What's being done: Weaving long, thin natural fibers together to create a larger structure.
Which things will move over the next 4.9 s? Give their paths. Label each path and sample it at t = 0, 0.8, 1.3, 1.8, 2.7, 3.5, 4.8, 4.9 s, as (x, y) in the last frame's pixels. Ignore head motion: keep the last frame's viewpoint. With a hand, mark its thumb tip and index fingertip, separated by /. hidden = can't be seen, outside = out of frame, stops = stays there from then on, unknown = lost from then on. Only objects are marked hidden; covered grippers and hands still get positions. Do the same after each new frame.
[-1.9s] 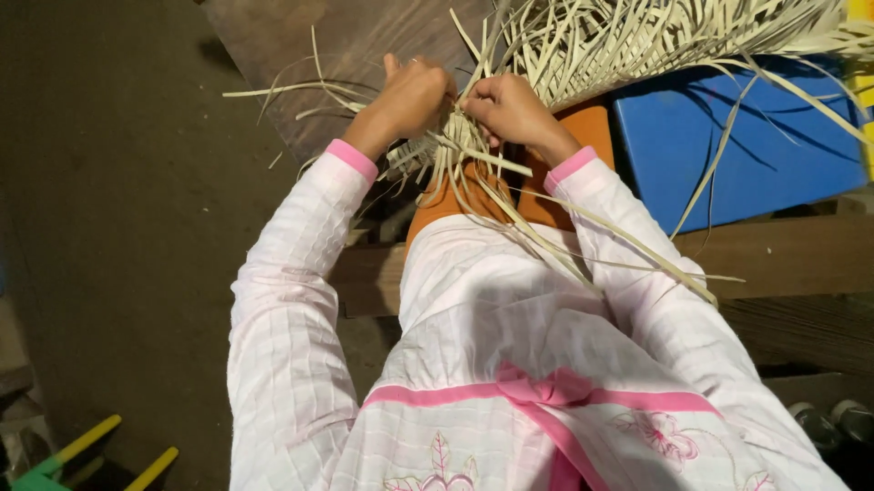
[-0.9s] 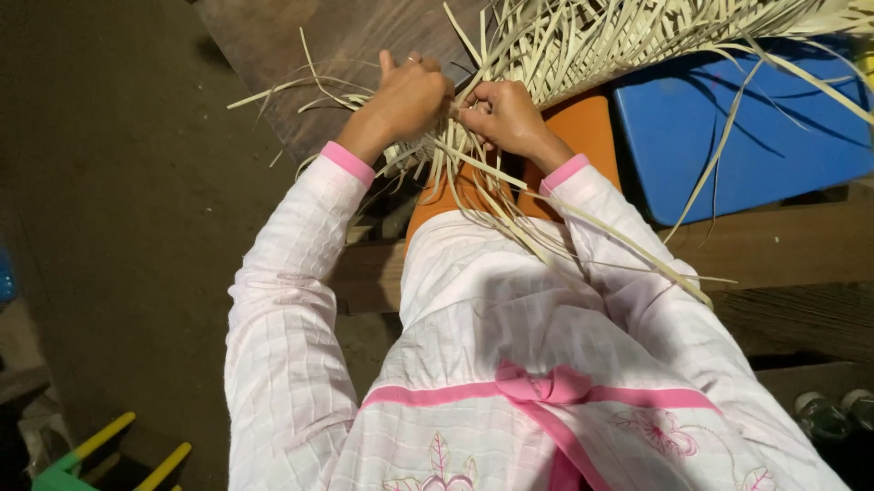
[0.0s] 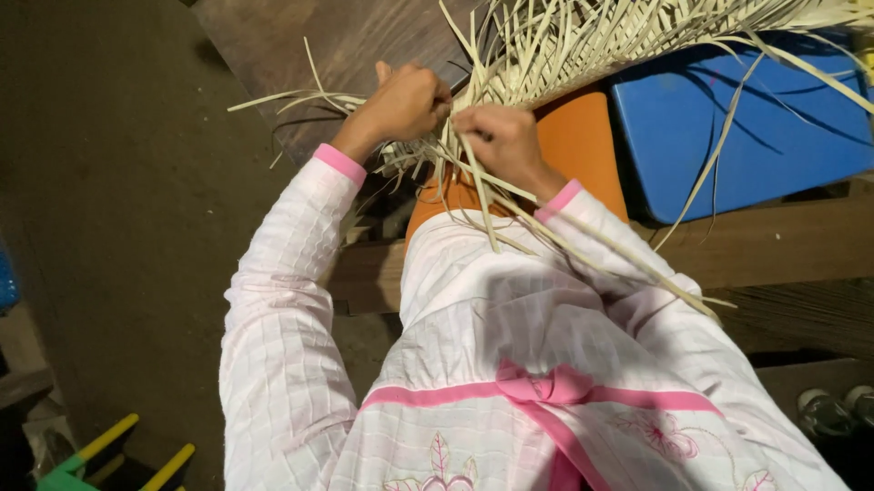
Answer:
left hand: (434, 105)/(427, 128) (450, 115)/(436, 126) (452, 126)/(442, 145) (457, 134)/(450, 148) (463, 130)/(456, 143) stops
right hand: (457, 125)/(453, 125) (463, 140)/(461, 150) (466, 134)/(464, 145) (479, 115)/(485, 139) (463, 150)/(472, 141) (476, 150)/(474, 160) (482, 129)/(486, 123) (478, 148)/(480, 143)

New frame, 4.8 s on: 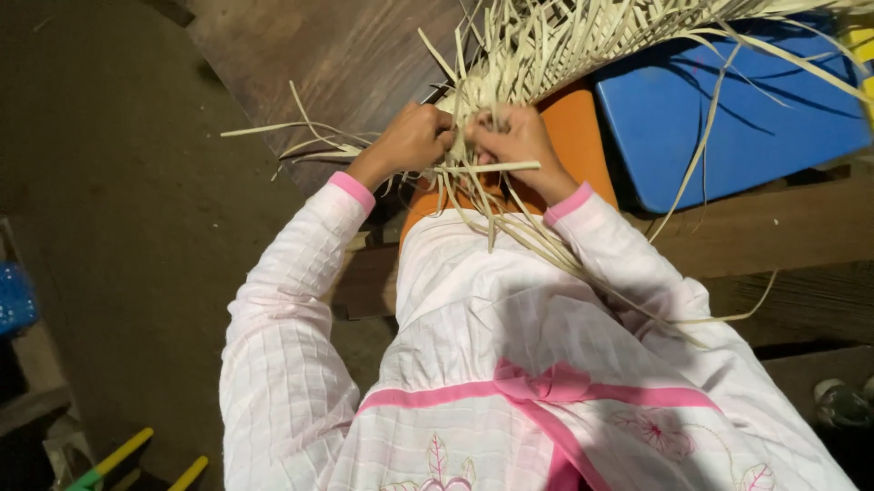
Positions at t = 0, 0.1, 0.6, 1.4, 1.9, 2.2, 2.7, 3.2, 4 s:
left hand: (457, 140)/(445, 148) (455, 137)/(443, 146) (461, 131)/(449, 141) (464, 145)/(456, 145) (466, 139)/(451, 145) (464, 139)/(447, 147) (473, 133)/(452, 146) (468, 130)/(455, 141) (475, 141)/(460, 144)
right hand: (468, 132)/(471, 126) (466, 151)/(468, 146) (470, 126)/(482, 122) (483, 115)/(483, 120) (478, 122)/(478, 132) (468, 121)/(476, 113) (469, 155)/(474, 147) (477, 142)/(475, 141) (487, 121)/(486, 130)

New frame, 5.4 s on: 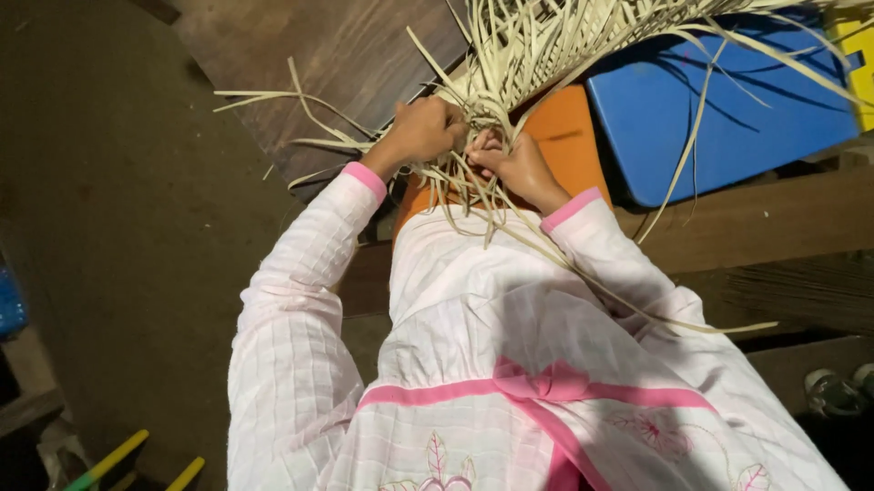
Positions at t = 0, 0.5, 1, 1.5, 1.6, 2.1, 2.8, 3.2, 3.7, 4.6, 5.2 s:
right hand: (470, 155)/(474, 146) (480, 127)/(488, 121) (470, 144)/(471, 145) (473, 152)/(475, 150) (474, 145)/(475, 143) (473, 125)/(483, 133) (471, 141)/(481, 138) (471, 155)/(475, 152) (474, 138)/(485, 134) (487, 118)/(489, 123) (474, 123)/(477, 122)

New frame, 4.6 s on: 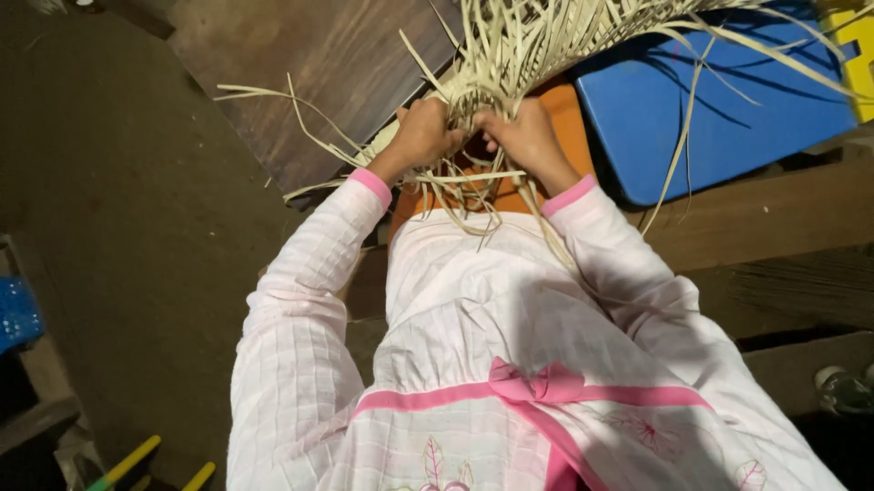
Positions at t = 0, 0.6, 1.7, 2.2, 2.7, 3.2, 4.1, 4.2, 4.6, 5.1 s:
woven dried palm frond: (538, 46) (539, 46) (536, 44) (544, 44) (551, 32) (563, 45) stops
left hand: (462, 137)/(448, 143) (463, 135)/(442, 141) (467, 121)/(449, 134) (465, 126)/(460, 135) (478, 104)/(476, 112) (490, 0)/(485, 15) (448, 102)/(463, 109) (437, 106)/(456, 115) (369, 37)/(367, 28) (483, 142)/(493, 130)
right hand: (478, 118)/(480, 124) (464, 124)/(467, 123) (483, 156)/(482, 154) (583, 158)/(527, 147) (491, 133)/(490, 149) (439, 189)/(442, 167) (496, 114)/(481, 109) (487, 117)/(477, 110) (485, 118)/(481, 120) (499, 128)/(496, 124)

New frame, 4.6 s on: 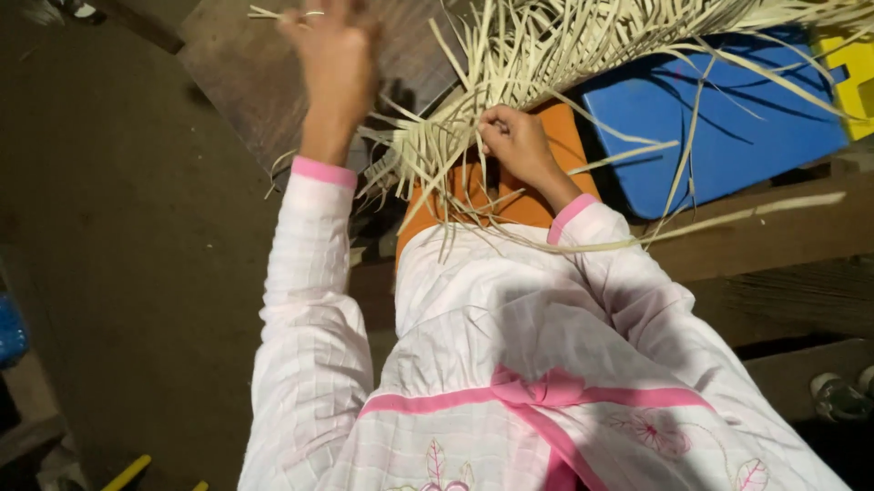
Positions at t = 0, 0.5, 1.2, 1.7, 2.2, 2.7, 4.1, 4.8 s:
long thin palm strip: (688, 143) (688, 143) (750, 127) (731, 68) (492, 154) (474, 117) (592, 239) (603, 232)
left hand: (372, 51)/(371, 44) (481, 152)/(490, 140) (407, 139)/(412, 137) (398, 114)/(393, 103) (424, 111)/(444, 107) (383, 145)/(391, 145) (456, 132)/(451, 140) (468, 130)/(459, 142)
right hand: (482, 129)/(478, 131) (496, 139)/(494, 135) (696, 112)/(712, 98) (729, 89)/(732, 97) (517, 144)/(508, 136) (509, 110)/(505, 101) (489, 132)/(486, 126) (487, 134)/(488, 125)

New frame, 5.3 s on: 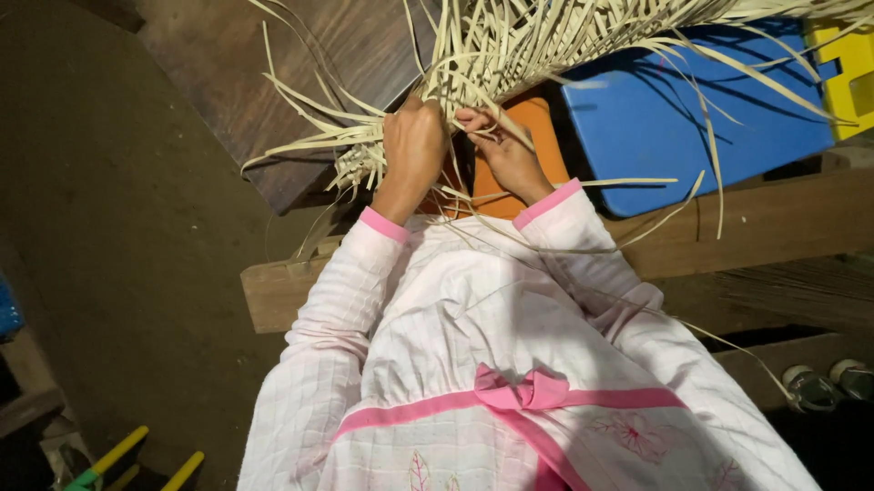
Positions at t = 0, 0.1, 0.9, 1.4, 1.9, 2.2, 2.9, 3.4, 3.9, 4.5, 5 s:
woven dried palm frond: (541, 46) (542, 46) (542, 47) (532, 53) (522, 53) (521, 56) (526, 52) (530, 52) stops
left hand: (440, 122)/(435, 127) (439, 120)/(437, 126) (436, 115)/(443, 120) (347, 90)/(347, 95) (420, 143)/(411, 136) (435, 140)/(411, 145) (406, 132)/(403, 122) (416, 132)/(398, 121) (396, 105)/(396, 124) (401, 103)/(392, 119) (396, 105)/(402, 113)
right hand: (465, 133)/(465, 129) (464, 134)/(464, 129) (467, 129)/(469, 129) (446, 127)/(436, 124) (438, 128)/(437, 125) (436, 131)/(434, 128) (430, 129)/(424, 121) (429, 120)/(426, 111) (430, 106)/(425, 97) (421, 98)/(419, 91) (415, 98)/(421, 98)

